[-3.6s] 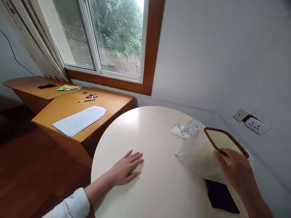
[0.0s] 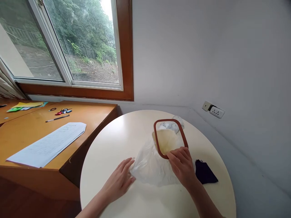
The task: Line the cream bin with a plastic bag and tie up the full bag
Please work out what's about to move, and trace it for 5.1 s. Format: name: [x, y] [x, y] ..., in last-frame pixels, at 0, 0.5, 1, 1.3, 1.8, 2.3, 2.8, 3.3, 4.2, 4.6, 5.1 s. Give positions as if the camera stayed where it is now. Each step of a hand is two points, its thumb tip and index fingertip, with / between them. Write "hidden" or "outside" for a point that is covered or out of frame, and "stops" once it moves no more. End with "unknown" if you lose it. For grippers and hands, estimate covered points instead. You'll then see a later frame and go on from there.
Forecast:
cream plastic bin: [165, 153] [165, 153] [165, 153] [165, 153] [165, 153] [160, 150] stops
brown square bin rim: [170, 139] [146, 153] [115, 140] [106, 135] [111, 132] [141, 135] [185, 148] [197, 140] [192, 146] stops
empty white plastic bag: [156, 163] [156, 163] [156, 163] [156, 163] [156, 163] [156, 164] [163, 163] [163, 163] [156, 159] [158, 153] [160, 150]
left hand: [132, 177]/[135, 161] [121, 159]/[130, 159] [118, 155]/[118, 162] [112, 150]/[114, 155] [114, 148]/[115, 152] [133, 148]/[133, 158] [155, 158]/[158, 158] [133, 150]/[131, 147] [134, 142]/[134, 141] [134, 139]/[136, 127] [126, 136]/[127, 125]
right hand: [171, 155]/[166, 156] [152, 171]/[147, 172] [164, 161]/[161, 156] [178, 157]/[178, 150] [177, 160]/[175, 151] [173, 163]/[171, 152] [185, 161]/[183, 158] [197, 149]/[198, 147] [177, 158]/[174, 153] [179, 146]/[176, 147] [192, 139]/[194, 138]

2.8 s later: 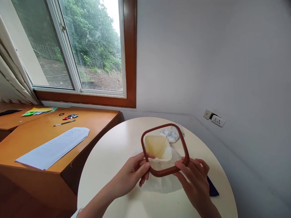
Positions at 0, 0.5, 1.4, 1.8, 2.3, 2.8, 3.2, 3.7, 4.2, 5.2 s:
brown square bin rim: [165, 150] [193, 148] [189, 155] stops
empty white plastic bag: [158, 168] [158, 168] [151, 164] [152, 158] [152, 154] [154, 145] [152, 148] [147, 155] [147, 168] [140, 167]
left hand: [149, 162]/[153, 163] [131, 156]/[130, 153] [133, 147]/[132, 147] [132, 144]/[135, 133] [125, 141]/[127, 131] [136, 135]/[137, 122] [120, 142]/[124, 133] [104, 151]/[106, 149] [111, 181]/[108, 183] [129, 186]/[134, 180]
right hand: [178, 168]/[176, 165] [196, 158]/[197, 157] [175, 166]/[173, 162] [178, 154]/[175, 155] [189, 147]/[191, 146] [181, 134]/[180, 130] [195, 146]/[193, 139] [207, 156]/[202, 150] [190, 196]/[196, 203] [147, 203]/[141, 200]

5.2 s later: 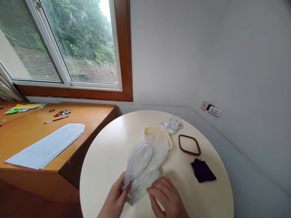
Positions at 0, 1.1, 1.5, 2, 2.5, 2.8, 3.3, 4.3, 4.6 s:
empty white plastic bag: [145, 162] [132, 136] [144, 137] [131, 138] [134, 137] [127, 151] [106, 167] [108, 153] [109, 151]
left hand: [133, 180]/[137, 174] [105, 124]/[107, 123] [96, 125]/[95, 126] [138, 130]/[140, 124] [112, 153]/[112, 156] [108, 167]/[105, 146] [126, 146]/[123, 130] [123, 129]/[124, 123] [131, 139]/[134, 134]
right hand: [153, 195]/[147, 193] [173, 128]/[165, 123] [177, 124]/[172, 124] [152, 117]/[146, 118] [170, 114]/[163, 116] [161, 114]/[155, 115] [138, 113]/[133, 115] [181, 133]/[176, 128] [179, 134]/[177, 128]

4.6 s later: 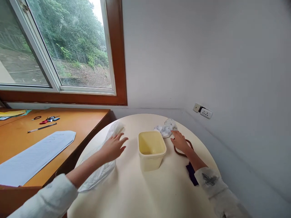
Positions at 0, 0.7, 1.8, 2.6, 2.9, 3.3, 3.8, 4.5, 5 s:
white plastic bag with trash: [165, 128] hidden [167, 122] [164, 124] [164, 123] [161, 104] [155, 144] [150, 128] [146, 131]
left hand: [124, 146]/[127, 140] [133, 190]/[137, 186] [150, 192]/[155, 189] [149, 194]/[157, 181] [146, 189]/[154, 178] [140, 117]/[139, 117] [150, 130]/[149, 129] [154, 123]/[148, 115] [150, 123]/[148, 117]

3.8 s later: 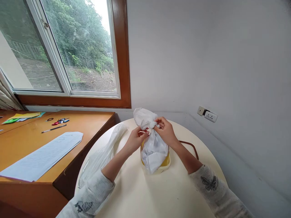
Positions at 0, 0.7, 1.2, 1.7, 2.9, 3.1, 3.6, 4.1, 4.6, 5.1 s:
white plastic bag with trash: [152, 142] [153, 131] [151, 132] [151, 139] [152, 141] stops
left hand: [152, 132]/[151, 131] [155, 125]/[150, 117] [151, 125]/[150, 119] [149, 126]/[149, 129] [150, 131]/[149, 134] [149, 129]/[149, 131] [150, 131]/[148, 131] [150, 132]/[147, 133] [148, 130]/[145, 131] [151, 132]/[148, 133]
right hand: [154, 126]/[155, 122] [156, 116]/[158, 112] [154, 123]/[151, 118] [155, 131]/[153, 132] [157, 132]/[155, 132] [154, 134]/[152, 131] [157, 134]/[155, 132] [159, 139]/[149, 132] [156, 136]/[153, 133] [160, 136]/[155, 133]

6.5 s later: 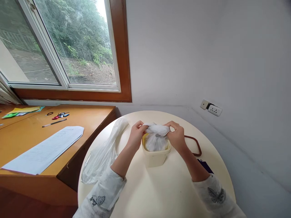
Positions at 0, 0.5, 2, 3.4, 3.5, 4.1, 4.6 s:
white plastic bag with trash: [156, 137] [155, 137] [152, 122] [155, 128] [155, 128] [142, 138] [148, 137]
left hand: [150, 126]/[145, 129] [152, 127]/[147, 128] [145, 113]/[137, 120] [148, 119]/[147, 119] [147, 119]/[145, 119] [143, 111]/[142, 101] [150, 119]/[155, 109]
right hand: [166, 130]/[163, 130] [162, 131]/[158, 131] [175, 111]/[177, 107] [160, 123]/[155, 124] [162, 122]/[157, 124] [156, 129]/[153, 130] [152, 127]/[158, 110]

